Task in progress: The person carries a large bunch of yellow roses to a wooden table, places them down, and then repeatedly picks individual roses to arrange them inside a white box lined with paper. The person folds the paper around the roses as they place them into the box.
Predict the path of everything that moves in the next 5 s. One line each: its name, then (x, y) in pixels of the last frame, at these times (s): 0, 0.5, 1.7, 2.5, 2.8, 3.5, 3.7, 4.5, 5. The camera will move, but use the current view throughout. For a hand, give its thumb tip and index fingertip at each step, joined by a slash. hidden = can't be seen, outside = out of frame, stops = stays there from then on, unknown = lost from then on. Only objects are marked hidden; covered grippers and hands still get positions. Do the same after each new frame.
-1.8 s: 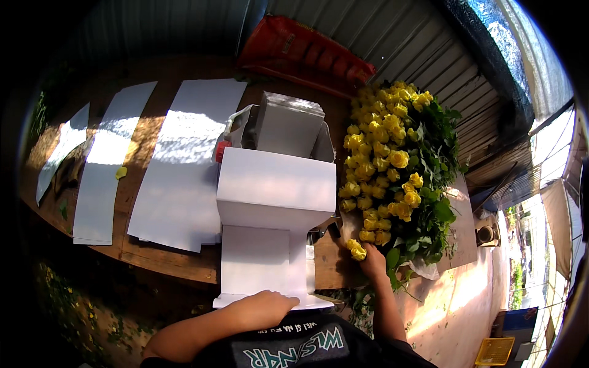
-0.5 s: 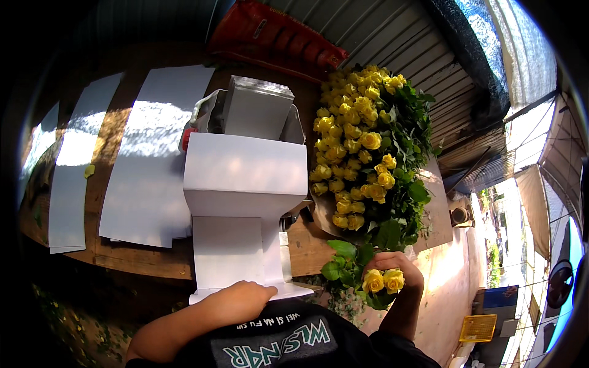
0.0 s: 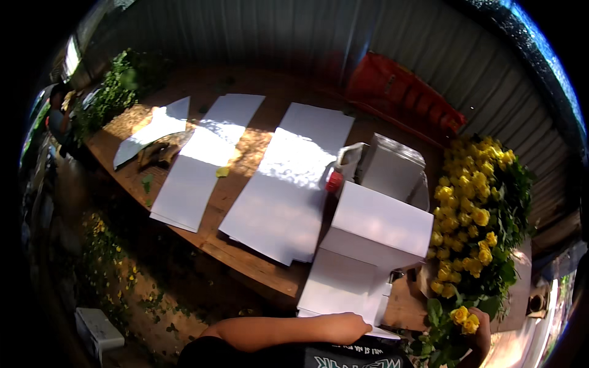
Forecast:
first pair of yellow roses: (464, 320) hidden (408, 303) (368, 293) (362, 292) (357, 291) (357, 292) (343, 306) (347, 302)
left hand: (355, 335)/(361, 332) (376, 348)/(375, 344) (385, 355)/(384, 351) (376, 342)/(379, 339) (370, 340)/(376, 338) (337, 285)/(326, 280) (345, 277)/(332, 272) (340, 279)/(331, 273) (342, 294)/(343, 285)
right hand: (460, 318)/(460, 310) (483, 323)/(486, 308) (420, 313)/(415, 296) (382, 308)/(385, 278) (372, 306)/(377, 299) (360, 304)/(370, 284) (359, 304)/(369, 284) (349, 318)/(358, 302) (351, 315)/(362, 301)

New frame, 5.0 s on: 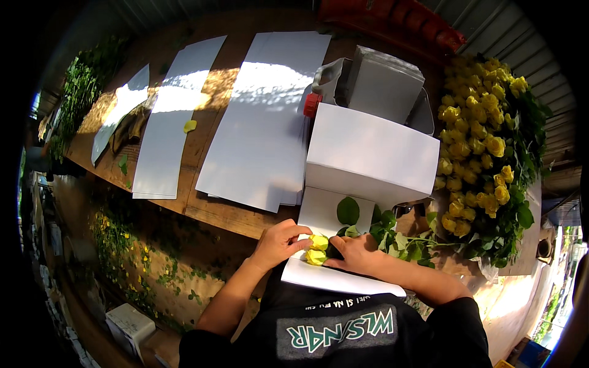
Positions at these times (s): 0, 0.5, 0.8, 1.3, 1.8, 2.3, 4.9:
first pair of yellow roses: (318, 250) (322, 237) (320, 236) (318, 237) (317, 235) (317, 235) (327, 266)
second pair of yellow roses: (501, 190) (501, 190) (501, 175) (516, 206) (498, 187) (484, 181) hidden
left hand: (309, 244)/(308, 232) (321, 246)/(324, 226) (321, 245)/(324, 225) (318, 245)/(321, 225) (316, 241)/(319, 222) (317, 242)/(320, 223) (326, 281)/(330, 260)
right hand: (327, 264)/(338, 245) (341, 245)/(343, 220) (510, 182)/(512, 178) (514, 203)/(520, 199) (506, 199)/(509, 188) (495, 171)/(497, 165) unknown

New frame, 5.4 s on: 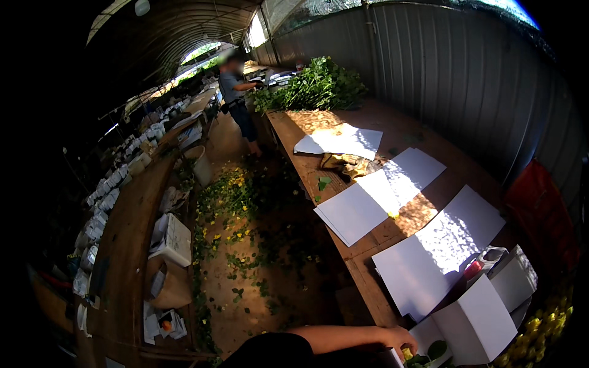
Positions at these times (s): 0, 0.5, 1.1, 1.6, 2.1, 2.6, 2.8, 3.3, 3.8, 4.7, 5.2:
first pair of yellow roses: (408, 353) (409, 356) (407, 354) (404, 357) (409, 346) (409, 344) (407, 348) (406, 343) (407, 344) (414, 338) (403, 343)
second pair of yellow roses: hidden hidden (432, 339) (428, 344) (431, 337) (428, 335) (441, 345) (447, 352) (426, 338) (435, 322) (422, 327)
left hand: (400, 362)/(413, 352) (402, 364)/(415, 353) (400, 362)/(412, 354) (395, 363)/(409, 355) (404, 347)/(421, 343) (406, 344)/(421, 339) (405, 345)/(418, 342) (404, 343)/(417, 340) (407, 344)/(420, 340) (413, 336)/(427, 333) (407, 340)/(407, 335)

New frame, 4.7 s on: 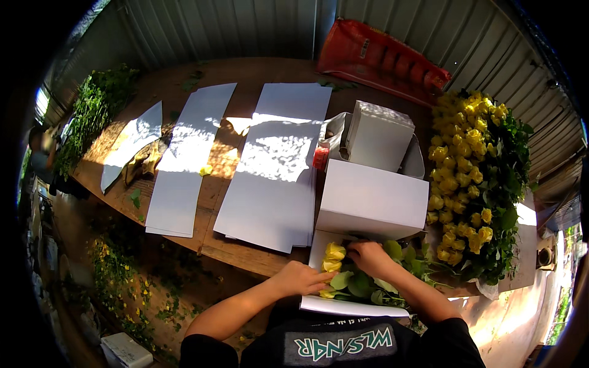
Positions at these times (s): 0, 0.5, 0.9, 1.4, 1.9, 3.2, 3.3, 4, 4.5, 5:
first pair of yellow roses: (329, 289) (323, 301) (331, 308) (330, 305) (336, 276) (333, 274) (333, 274) (331, 275) (323, 275) (334, 298)
second pair of yellow roses: (334, 257) (326, 268) (337, 269) (334, 271) (341, 249) (340, 248) (340, 248) (337, 250) (327, 249) hidden
single yellow rose: (485, 235) (485, 235) (485, 235) (485, 235) (485, 228) (523, 227) (524, 226) (543, 202) (544, 242) (490, 262)
left hand: (326, 287)/(336, 274) (324, 296)/(319, 291) (341, 296)/(337, 292) (340, 290)/(342, 283) (344, 282)/(342, 256) (339, 279)/(337, 254) (339, 279)/(338, 254) (338, 279)/(337, 254) (332, 279)/(330, 254) (339, 307)/(339, 283)
right hand: (349, 253)/(351, 251) (344, 268)/(343, 263) (358, 277)/(353, 260) (361, 278)/(357, 267) (483, 234)/(483, 229) (520, 227)/(524, 220) (521, 227)/(524, 220) (546, 213)/(549, 200) (545, 252)/(549, 243) unknown

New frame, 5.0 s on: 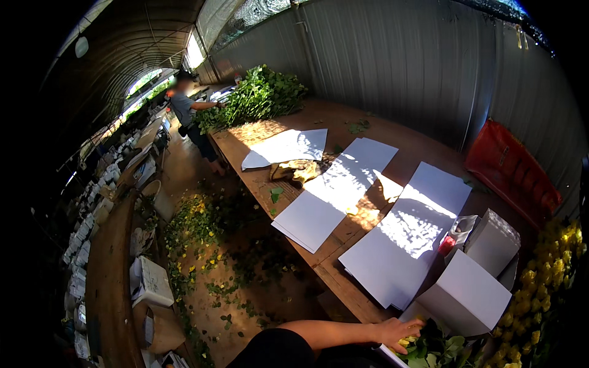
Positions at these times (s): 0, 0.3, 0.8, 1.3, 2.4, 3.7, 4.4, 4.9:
first pair of yellow roses: (404, 343) (406, 342) (406, 342) (406, 340) (405, 320) hidden (402, 337) (402, 337)
second pair of yellow roses: hidden hidden hidden hidden (431, 305) (471, 305) stops
single yellow rose: (525, 360) (498, 361) (490, 367) outside (482, 367) (484, 354) stops
left hand: (402, 352)/(416, 334) (403, 350)/(418, 331) (405, 349)/(419, 332) (406, 348)/(420, 331) (417, 327)/(429, 308) (475, 347)/(483, 346) stops

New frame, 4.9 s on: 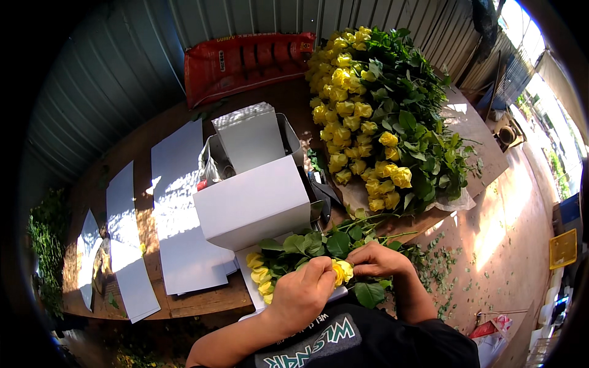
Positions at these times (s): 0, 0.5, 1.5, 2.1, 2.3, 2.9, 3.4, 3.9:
second pair of yellow roses: (259, 268) (258, 275) (256, 284) (274, 291) (271, 291) (266, 284) stops
single yellow rose: (341, 272) (357, 275) (301, 264) (272, 267) (272, 267) hidden hidden hidden
left hand: (331, 280)/(330, 277) (281, 287)/(278, 283) (264, 297)/(258, 280) (286, 304)/(276, 286) (276, 301)/(268, 286) (262, 273)/(264, 265) stops
right hand: (352, 275)/(344, 268) (362, 276)/(355, 272) (324, 266)/(320, 256) (287, 268)/(286, 265) (288, 269)/(287, 268) (279, 259)/(274, 255) (289, 290)/(290, 282) (283, 295)/(287, 287)

